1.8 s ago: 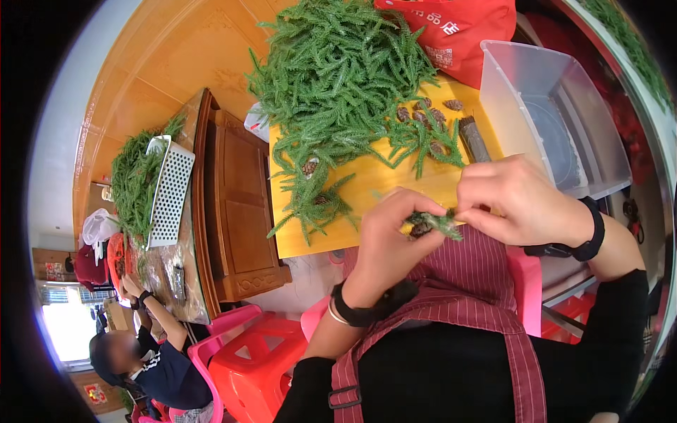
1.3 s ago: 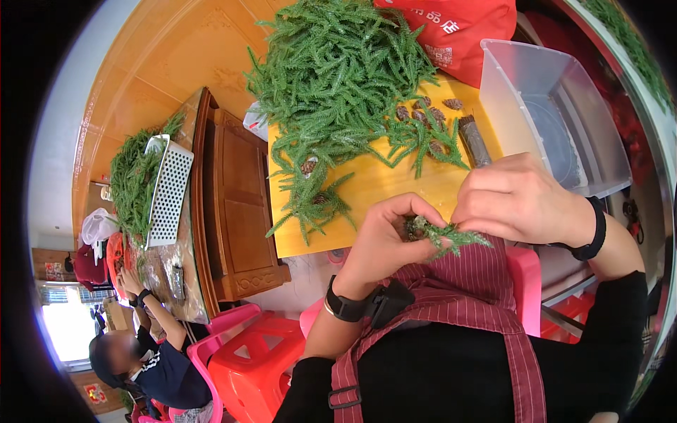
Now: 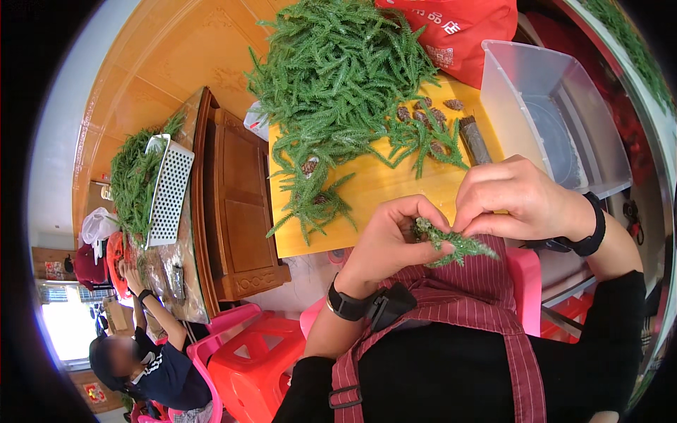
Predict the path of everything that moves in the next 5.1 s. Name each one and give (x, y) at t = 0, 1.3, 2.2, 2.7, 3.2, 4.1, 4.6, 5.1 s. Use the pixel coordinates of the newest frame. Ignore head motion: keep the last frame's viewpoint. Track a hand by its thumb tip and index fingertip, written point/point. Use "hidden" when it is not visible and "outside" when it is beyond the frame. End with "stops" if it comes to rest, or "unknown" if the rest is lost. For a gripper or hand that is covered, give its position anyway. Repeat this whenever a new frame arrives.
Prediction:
green pine sprig with pine cone: (438, 239) (423, 225) (355, 199) (359, 180) stops
green pine sprig: (452, 152) (452, 152) (452, 152) (448, 147) (456, 148) (450, 169) (451, 168) (452, 176)
left hand: (446, 246)/(442, 225) (436, 232)/(428, 214) (363, 198)/(349, 185) (405, 213)/(403, 189) (409, 175)/(418, 168) (411, 170)/(412, 161) (413, 179)/(411, 177) (438, 195)/(432, 178)
right hand: (468, 237)/(467, 227) (449, 223)/(447, 212) (427, 219)/(415, 196) (449, 163)/(453, 147) (462, 141)/(459, 137) (457, 156)/(442, 141) (460, 163)/(452, 137) (457, 166)/(452, 146)

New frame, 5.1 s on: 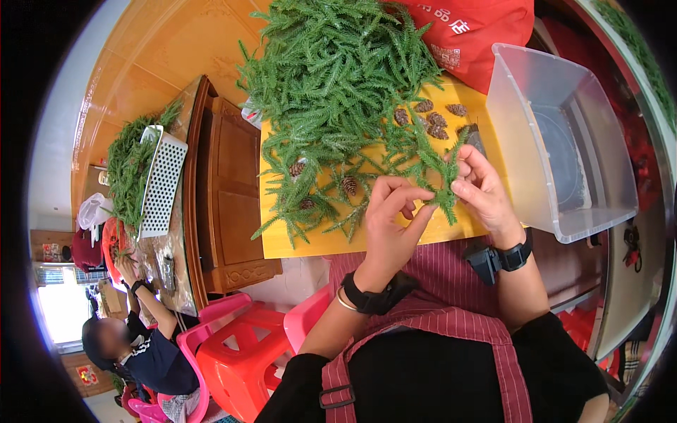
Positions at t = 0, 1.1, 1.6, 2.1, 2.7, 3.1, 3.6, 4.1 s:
green pine sprig: (432, 165) (422, 182) (413, 180) (412, 191) (421, 199) (421, 202) (420, 200) (419, 195)
green pine sprig: (445, 195) (435, 180) (427, 178) (432, 196) (437, 196) (436, 199) (436, 198) (437, 192)
left hand: (430, 210)/(424, 192) (409, 199)/(408, 186) (392, 186)/(401, 181) (392, 182)/(403, 187) (419, 203)/(421, 196) (421, 211)/(421, 196) (419, 208)/(422, 194) (412, 201)/(416, 189)
right hand: (452, 182)/(449, 159) (447, 191)/(438, 166) (444, 191)/(444, 163) (434, 193)/(438, 159) (441, 196)/(444, 181) (441, 198)/(441, 185) (443, 195)/(441, 183) (442, 190)/(449, 175)

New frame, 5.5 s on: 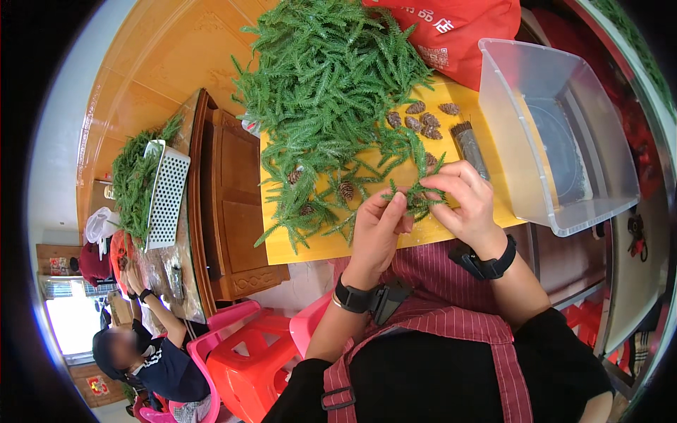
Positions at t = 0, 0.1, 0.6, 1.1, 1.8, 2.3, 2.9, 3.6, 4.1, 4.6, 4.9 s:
green pine sprig: (410, 195) (410, 195) (414, 195) (424, 189) (411, 199) (412, 197) (407, 195) (408, 197) (413, 204) (416, 205) (408, 193)
green pine sprig: (424, 198) (424, 198) (424, 205) (440, 208) (429, 198) (429, 202) (416, 194) (421, 216) (420, 225) (428, 226) (431, 222)
left hand: (398, 197)/(408, 191) (396, 194)/(407, 192) (391, 194)/(405, 190) (419, 205)/(400, 169) (416, 204)/(407, 187) (410, 201)/(408, 193) (404, 201)/(407, 192) (411, 206)/(405, 194) (412, 213)/(408, 205) (412, 218)/(415, 202) (398, 205)/(401, 193)

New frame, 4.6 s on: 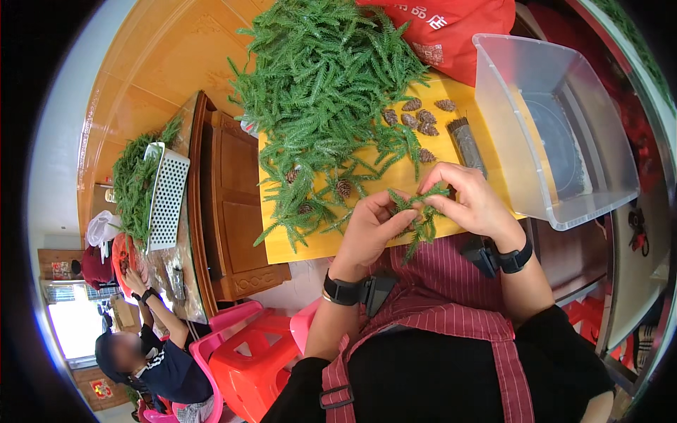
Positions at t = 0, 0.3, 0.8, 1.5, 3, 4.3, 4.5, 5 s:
green pine sprig: (413, 201) (404, 189) (373, 174) (372, 179) (365, 179) (417, 186) stops
green pine sprig: (425, 222) (428, 218) (420, 204) (425, 193) (427, 196) (426, 206) (427, 207) (430, 211)
left hand: (409, 214)/(412, 199) (395, 201)/(398, 190) (351, 179)/(358, 160) (403, 187)/(372, 170) (366, 176)/(357, 167) (410, 190)/(401, 179) stops
right hand: (427, 199)/(431, 188) (434, 188)/(428, 180) (436, 184)/(430, 166) (446, 159)/(441, 156) (443, 173)/(431, 163) (426, 190)/(416, 163) (424, 190)/(416, 173) (423, 192)/(420, 184)

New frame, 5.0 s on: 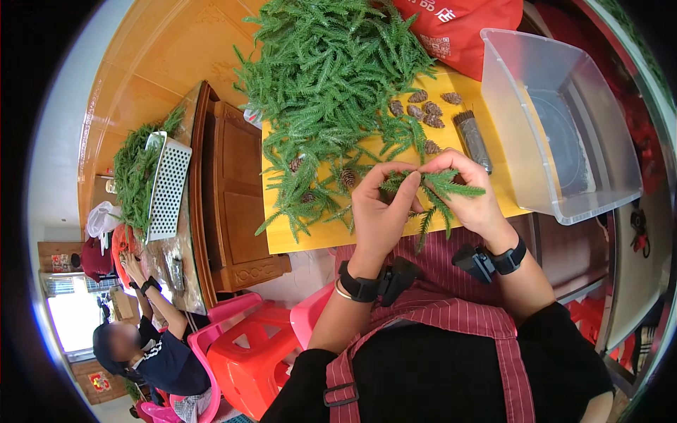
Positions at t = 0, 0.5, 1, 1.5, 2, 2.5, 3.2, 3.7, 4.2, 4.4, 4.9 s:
green pine sprig: (425, 180) (423, 178) (420, 180) (414, 177) (411, 180) (409, 181) (406, 187) (406, 198) (398, 206) stops
green pine sprig: (436, 202) (438, 203) (434, 203) (423, 200) (421, 210) (422, 210) (431, 207) (435, 219) (430, 232) (435, 232) (425, 227)
left hand: (417, 180)/(410, 171) (413, 178)/(409, 177) (416, 182)/(412, 181) (410, 175)/(407, 173) (406, 180)/(404, 176) (403, 180)/(402, 177) (407, 183)/(404, 178) (407, 196)/(406, 190) (410, 207)/(410, 204) (415, 209)/(414, 204) (412, 206)/(412, 198)
right hand: (430, 183)/(426, 174) (429, 179)/(425, 172) (433, 176)/(430, 175) (434, 174)/(428, 172) (420, 185)/(422, 177) (418, 189)/(414, 174) (427, 192)/(425, 184) (437, 197)/(429, 188) (428, 215)/(424, 211) (429, 216)/(428, 214) (421, 217)/(430, 207)

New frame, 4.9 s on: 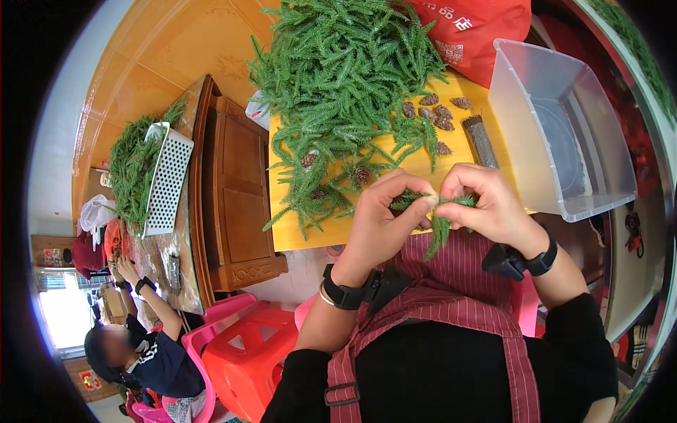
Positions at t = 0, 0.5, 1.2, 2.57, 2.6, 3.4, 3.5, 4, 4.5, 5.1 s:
green pine sprig: (417, 201) (416, 202) (398, 197) (413, 191) (413, 191) (417, 197) (419, 198) (418, 202) (407, 201) (420, 210)
green pine sprig: (443, 223) (439, 223) (429, 210) (426, 187) (426, 188) (433, 191) (434, 192) (442, 194) (447, 204) (447, 221)
left hand: (431, 203)/(431, 195) (430, 201)/(429, 195) (408, 193)/(406, 185) (406, 206)/(403, 201) (405, 206)/(403, 201) (413, 221)/(415, 216) (414, 214)/(413, 215) (412, 202)/(409, 198) (421, 193)/(418, 193) (424, 202)/(422, 198)
right hand: (439, 214)/(447, 203) (441, 208)/(447, 200) (425, 192)/(435, 184) (431, 201)/(428, 200) (431, 203)/(428, 201) (430, 218)/(424, 203) (427, 224)/(422, 206) (429, 209)/(432, 193) (438, 198)/(440, 188) (449, 206)/(439, 206)

